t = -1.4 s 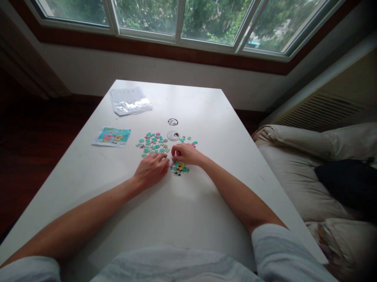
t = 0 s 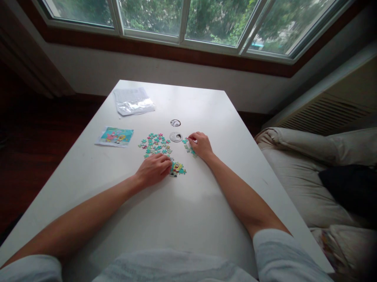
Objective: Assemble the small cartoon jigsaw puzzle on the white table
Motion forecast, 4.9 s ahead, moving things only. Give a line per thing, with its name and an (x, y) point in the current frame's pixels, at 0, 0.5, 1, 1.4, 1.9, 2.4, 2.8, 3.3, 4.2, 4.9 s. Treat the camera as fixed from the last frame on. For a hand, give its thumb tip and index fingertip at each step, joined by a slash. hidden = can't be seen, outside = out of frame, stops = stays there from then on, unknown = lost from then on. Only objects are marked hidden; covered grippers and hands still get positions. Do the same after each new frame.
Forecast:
left hand: (171, 166)/(171, 167) (156, 151)/(159, 151) (160, 156)/(160, 154) (160, 156)/(159, 154) (161, 157)/(162, 157) (160, 157)/(159, 157) (161, 155)/(157, 154) (155, 152)/(155, 151) (177, 185)/(177, 183) (177, 185)/(178, 183)
right hand: (190, 139)/(188, 140) (187, 141)/(186, 142) (187, 141)/(185, 142) (186, 141)/(185, 142) (186, 141)/(185, 142) (169, 161)/(168, 158) (167, 162)/(164, 158) (167, 163)/(163, 159) (175, 156)/(171, 156) (173, 159)/(171, 160)

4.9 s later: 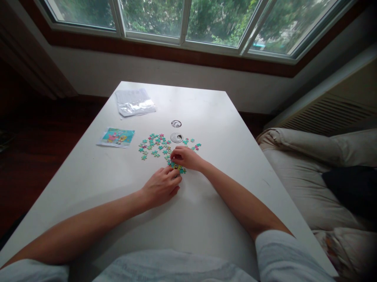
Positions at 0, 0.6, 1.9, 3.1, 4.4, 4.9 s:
partly assembled cartoon puzzle: (177, 168) (177, 168) (172, 173) (167, 174) stops
large bunch of loose puzzle pieces: (154, 146) (154, 146) (154, 146) (162, 141) (170, 146) (167, 147)
left hand: (178, 186)/(179, 183) (178, 185)/(179, 183) (168, 169)/(169, 172) (157, 152)/(157, 137) (165, 146)/(168, 137) (154, 141)/(160, 138)
right hand: (173, 160)/(172, 160) (173, 158)/(174, 158) (190, 138)/(188, 138) (185, 151)/(186, 139) (195, 143)/(189, 140) (190, 145)/(186, 141)

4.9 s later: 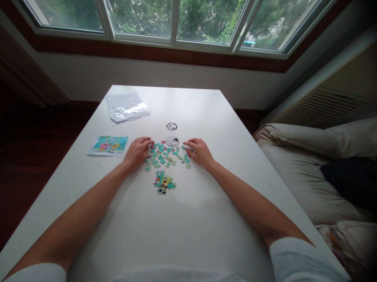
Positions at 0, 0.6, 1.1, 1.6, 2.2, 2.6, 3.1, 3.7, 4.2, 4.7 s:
partly assembled cartoon puzzle: (164, 183) (164, 183) (169, 182) (174, 184) (173, 181) (173, 181) (173, 181) (173, 181) (173, 182) (170, 181)
green jigsaw piece: hidden (183, 147) (171, 154) (166, 167) (167, 167) (166, 170) (166, 171) (166, 171) (167, 171) hidden
left hand: (148, 148)/(155, 144) (150, 155)/(155, 154) (166, 200)/(172, 190) (171, 204)/(177, 191) (169, 202)/(176, 188) (168, 201)/(175, 189) stops
right hand: (187, 150)/(183, 145) (185, 149)/(184, 146) (172, 154)/(170, 153) (166, 166)/(167, 164) (169, 166)/(166, 167) (170, 168)/(166, 169) (169, 167)/(167, 169) (167, 168)/(167, 170) (167, 167)/(168, 169) (153, 156)/(151, 155)

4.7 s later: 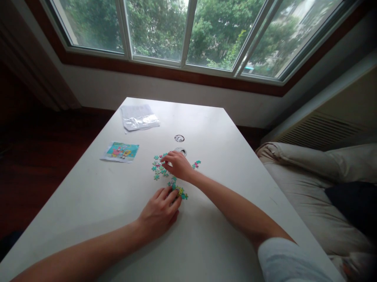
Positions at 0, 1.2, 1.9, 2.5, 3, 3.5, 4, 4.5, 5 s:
partly assembled cartoon puzzle: (178, 190) (177, 191) (177, 190) (178, 191) (178, 191) (181, 196) (183, 198) (180, 195) (179, 192)
teal jigsaw piece: (162, 161) (160, 161) (169, 175) (169, 177) (170, 178) (170, 180) (167, 179) hidden hidden
left hand: (176, 210)/(183, 199) (174, 207)/(180, 198) (174, 209)/(180, 199) (174, 209)/(181, 199) (174, 209)/(181, 199) (177, 214)/(183, 205) (178, 218)/(185, 208) (175, 212)/(183, 203) (175, 211)/(183, 200)
right hand: (163, 164)/(162, 164) (162, 162)/(159, 161) (170, 175)/(168, 175) (171, 176)/(169, 176) (170, 175)/(171, 176) (171, 178)/(171, 179) (167, 178)/(171, 178) (170, 177)/(172, 177) (194, 173)/(192, 170)

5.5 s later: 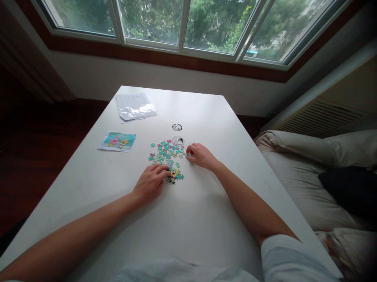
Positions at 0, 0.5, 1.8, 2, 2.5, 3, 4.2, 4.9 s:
left hand: (161, 179)/(172, 176) (162, 176)/(172, 171) (164, 176)/(172, 167) (159, 166)/(164, 160) (162, 172)/(166, 171) (170, 186)/(175, 181) (171, 190)/(175, 188) (172, 190)/(174, 190)
right hand: (189, 156)/(188, 154) (187, 158)/(185, 157) (177, 163)/(176, 159) (172, 175)/(170, 171) (174, 168)/(174, 168) (177, 162)/(177, 164) (183, 152)/(181, 152) (176, 158)/(176, 156)

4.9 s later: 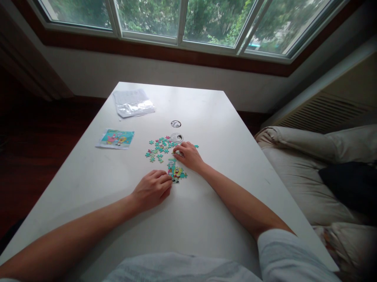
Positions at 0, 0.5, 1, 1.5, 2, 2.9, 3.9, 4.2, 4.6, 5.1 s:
pink and teal jigsaw piece: (148, 155) (148, 155) (148, 155) (148, 155) (147, 156) (145, 155) (158, 164) (159, 166) (161, 168) (163, 170)
left hand: (170, 187)/(172, 187) (171, 187)/(176, 184) (171, 187)/(176, 184) (157, 161)/(160, 155) (146, 155)/(149, 155) (143, 155)/(144, 154) (157, 165)/(158, 164) (158, 167)/(160, 166) (160, 167)/(162, 165) (161, 170)/(162, 170)
right hand: (174, 155)/(174, 153) (175, 156)/(175, 153) (175, 155)/(175, 153) (175, 154)/(175, 152) (176, 154)/(175, 153) (176, 154)/(175, 153) (171, 163)/(172, 160) (171, 163)/(172, 160) (172, 160)/(173, 159) (169, 164)/(170, 161)

